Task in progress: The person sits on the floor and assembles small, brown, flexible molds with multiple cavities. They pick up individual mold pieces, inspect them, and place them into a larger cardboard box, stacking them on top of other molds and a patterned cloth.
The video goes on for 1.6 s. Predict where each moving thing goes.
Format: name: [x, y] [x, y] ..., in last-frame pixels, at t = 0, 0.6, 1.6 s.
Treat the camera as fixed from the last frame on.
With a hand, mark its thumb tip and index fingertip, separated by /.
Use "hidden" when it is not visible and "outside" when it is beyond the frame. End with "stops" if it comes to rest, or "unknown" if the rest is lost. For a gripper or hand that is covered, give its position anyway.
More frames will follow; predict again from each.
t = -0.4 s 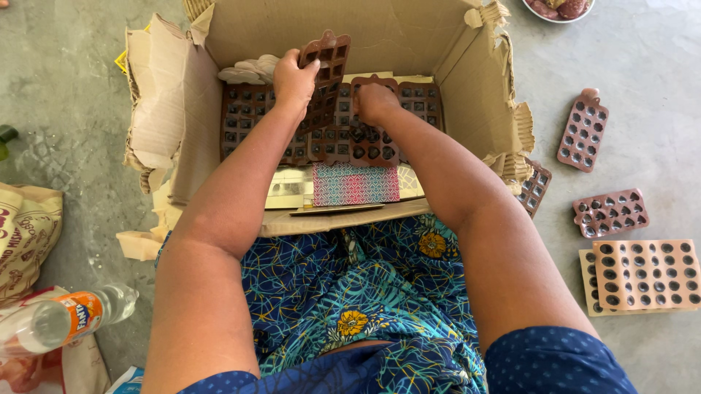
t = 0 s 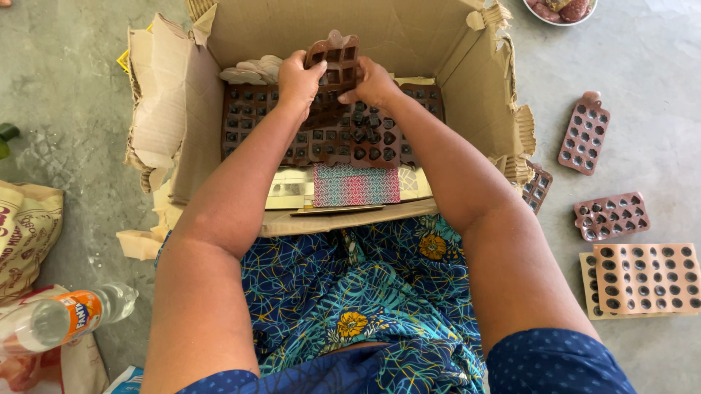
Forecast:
brown silicone mold with square cavities: [331, 77] [342, 69] [345, 70]
right hand: [342, 101]/[346, 68] [346, 56]/[351, 43] [348, 63]/[352, 55]

